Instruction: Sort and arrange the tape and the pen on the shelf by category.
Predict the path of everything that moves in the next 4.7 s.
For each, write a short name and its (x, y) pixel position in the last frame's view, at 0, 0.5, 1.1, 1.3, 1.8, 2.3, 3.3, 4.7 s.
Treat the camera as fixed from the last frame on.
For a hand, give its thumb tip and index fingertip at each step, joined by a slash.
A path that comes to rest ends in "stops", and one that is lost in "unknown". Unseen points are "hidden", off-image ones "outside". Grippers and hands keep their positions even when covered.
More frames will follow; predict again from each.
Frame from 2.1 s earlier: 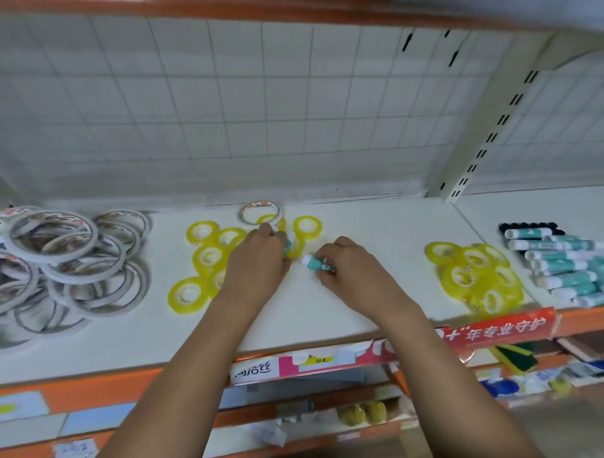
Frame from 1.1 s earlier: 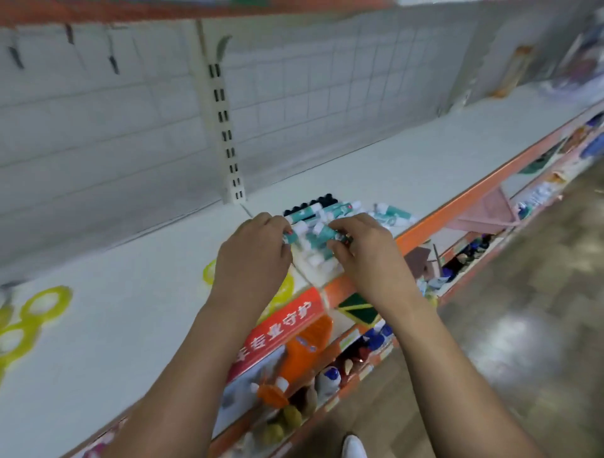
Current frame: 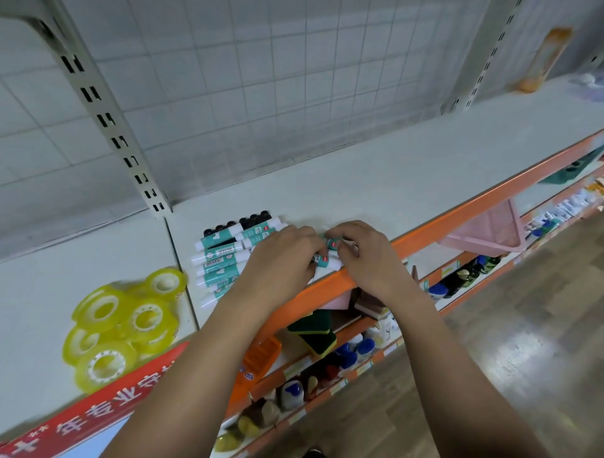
teal and white glue stick: (334, 245) (333, 239) (327, 239) (317, 238) hidden hidden hidden hidden
teal and white glue stick: outside outside outside outside outside outside outside (279, 237)
left hand: (311, 257)/(328, 251) (331, 260)/(333, 244) (340, 255)/(328, 236) (283, 236)/(278, 231) outside outside outside (262, 241)/(275, 225)
right hand: (343, 242)/(327, 236) (335, 231)/(326, 225) (337, 228)/(329, 219) (320, 222)/(314, 214) (9, 334)/(6, 297) outside outside (311, 255)/(308, 244)

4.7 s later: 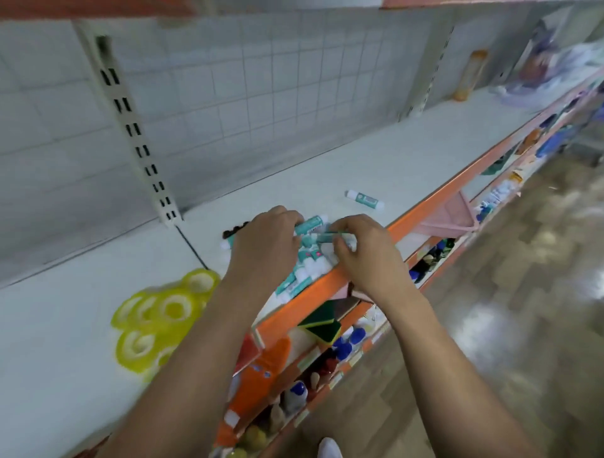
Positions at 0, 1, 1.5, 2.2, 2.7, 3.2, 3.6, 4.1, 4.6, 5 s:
teal and white glue stick: (310, 225) (331, 227) (334, 232) hidden hidden hidden hidden hidden hidden hidden
teal and white glue stick: (364, 199) (346, 214) (343, 216) (351, 219) hidden hidden hidden hidden hidden hidden
yellow tape roll: outside outside outside outside outside outside outside outside (25, 386) (129, 311)
yellow tape roll: outside outside outside outside outside outside outside outside (106, 344) (180, 310)
left hand: (297, 229)/(304, 215) (324, 219)/(332, 217) (329, 213)/(321, 213) (220, 243)/(215, 237) outside outside outside outside outside (124, 329)/(117, 290)
right hand: (338, 238)/(332, 229) (351, 218)/(337, 211) (340, 212)/(333, 209) (254, 230)/(246, 215) outside outside outside outside (73, 378)/(85, 326) (165, 327)/(165, 287)

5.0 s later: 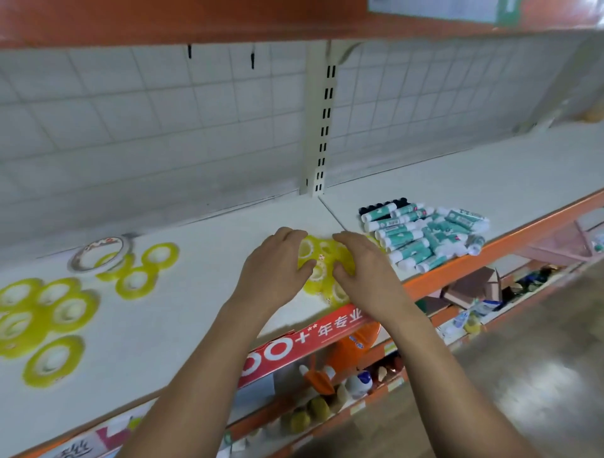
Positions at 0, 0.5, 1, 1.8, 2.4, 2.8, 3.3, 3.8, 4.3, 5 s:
yellow tape roll: (341, 257) (328, 254) hidden hidden hidden hidden hidden hidden hidden hidden
yellow tape roll: (137, 281) (137, 281) (137, 281) (173, 286) (291, 245) (295, 242) hidden hidden hidden hidden
yellow tape roll: (160, 255) (160, 255) (160, 255) (211, 272) (333, 240) (324, 237) hidden hidden hidden hidden
yellow tape roll: (14, 327) (14, 327) (14, 327) (14, 327) (14, 327) (14, 327) (14, 327) (19, 330) (68, 315) (292, 244)
yellow tape roll: (54, 360) (54, 360) (54, 360) (54, 360) (54, 360) (54, 360) (59, 363) (64, 366) (128, 314) (328, 257)
left hand: (314, 258)/(306, 230) (301, 252)/(298, 233) (152, 286)/(146, 272) (181, 297)/(171, 266) (297, 249)/(294, 224) (297, 246)/(293, 220) (110, 315)/(103, 295) (8, 356)/(4, 322) (73, 331)/(51, 296) (296, 253)/(292, 228)
right hand: (336, 266)/(335, 236) (320, 260)/(327, 234) (183, 273)/(181, 258) (200, 289)/(199, 253) (327, 241)/(328, 226) (321, 236)/(319, 219) (122, 294)/(120, 272) (30, 399)/(44, 364) (98, 333)/(106, 297) (315, 267)/(320, 244)

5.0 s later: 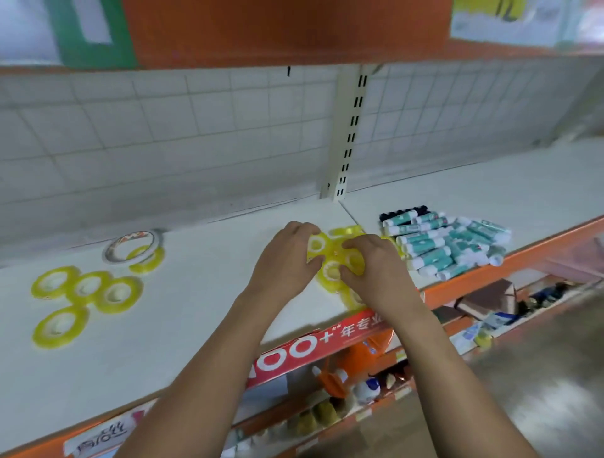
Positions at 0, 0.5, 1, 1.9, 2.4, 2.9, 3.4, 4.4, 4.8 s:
yellow tape roll: (351, 261) (341, 247) hidden hidden hidden hidden hidden hidden hidden
yellow tape roll: (60, 326) (60, 326) (60, 326) (167, 283) (317, 254) hidden hidden hidden hidden
yellow tape roll: (119, 294) (119, 294) (153, 286) (218, 272) (347, 245) hidden hidden hidden hidden
yellow tape roll: (55, 281) (55, 281) (55, 281) (55, 281) (55, 281) (55, 281) (55, 281) (112, 280) (273, 246)
yellow tape roll: (90, 286) (90, 286) (90, 286) (90, 286) (90, 286) (90, 286) (90, 286) (161, 277) (322, 240)
left hand: (322, 255)/(318, 230) (318, 244)/(310, 222) (132, 299)/(127, 283) (173, 295)/(159, 260) (325, 264)/(319, 232) (285, 264)/(276, 236) (87, 312)/(82, 287) (118, 290)/(108, 263) (278, 256)/(275, 228)
right hand: (339, 269)/(344, 247) (334, 250)/(333, 234) (142, 301)/(140, 278) (200, 290)/(201, 263) (342, 251)/(345, 234) (289, 245)/(284, 231) (103, 294)/(101, 277) (143, 294)/(148, 263) (309, 248)/(316, 223)

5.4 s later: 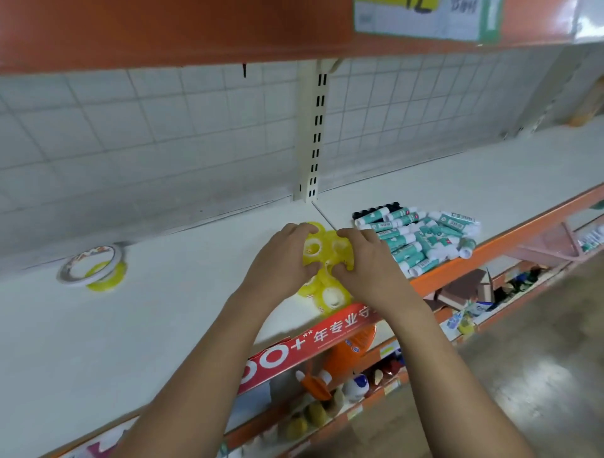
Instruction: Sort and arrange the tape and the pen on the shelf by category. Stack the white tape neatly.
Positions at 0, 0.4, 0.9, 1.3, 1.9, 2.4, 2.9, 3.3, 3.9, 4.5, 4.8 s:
yellow tape roll: (105, 275) (105, 275) (105, 275) (120, 282) (206, 277) (331, 226) hidden hidden hidden hidden hidden
white tape roll: (91, 264) (91, 264) (91, 264) (109, 273) (149, 279) (245, 255) (188, 277) outside outside outside outside
left hand: (320, 264)/(317, 228) (240, 266)/(231, 241) (46, 320)/(37, 299) (85, 286)/(83, 254) (169, 291)/(157, 262) (267, 269)/(248, 231) (213, 289)/(185, 252) outside outside outside outside
right hand: (337, 265)/(339, 230) (258, 257)/(259, 227) (71, 308)/(108, 260) (109, 300)/(128, 261) (186, 296)/(209, 265) (328, 236)/(329, 211) (241, 257)/(229, 239) outside outside outside outside

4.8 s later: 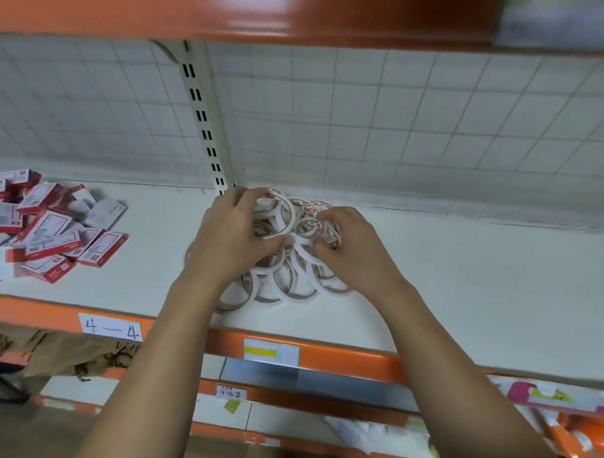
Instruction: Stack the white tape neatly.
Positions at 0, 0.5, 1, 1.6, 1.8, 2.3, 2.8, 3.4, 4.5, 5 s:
white tape roll: (272, 214) (283, 223) (416, 300) (421, 309) (415, 308) (415, 308) (415, 308) (419, 310) (423, 311) (425, 308)
white tape roll: hidden (327, 228) (480, 309) (483, 316) (487, 314) (420, 302) (422, 305) stops
left hand: (292, 237)/(268, 191) (296, 252)/(279, 196) (443, 338)/(424, 274) (456, 350)/(427, 282) (426, 309)/(408, 277) (384, 296)/(380, 282) (391, 303)/(386, 283) (418, 338)/(410, 286) (423, 339)/(409, 270) (412, 327)/(408, 266)
right hand: (315, 239)/(317, 216) (305, 248)/(334, 206) (465, 334)/(484, 280) (470, 341)/(481, 284) (470, 332)/(484, 283) (411, 324)/(422, 270) (409, 337)/(431, 264) (430, 341)/(443, 285) (433, 347)/(447, 301) (435, 349)/(445, 292)

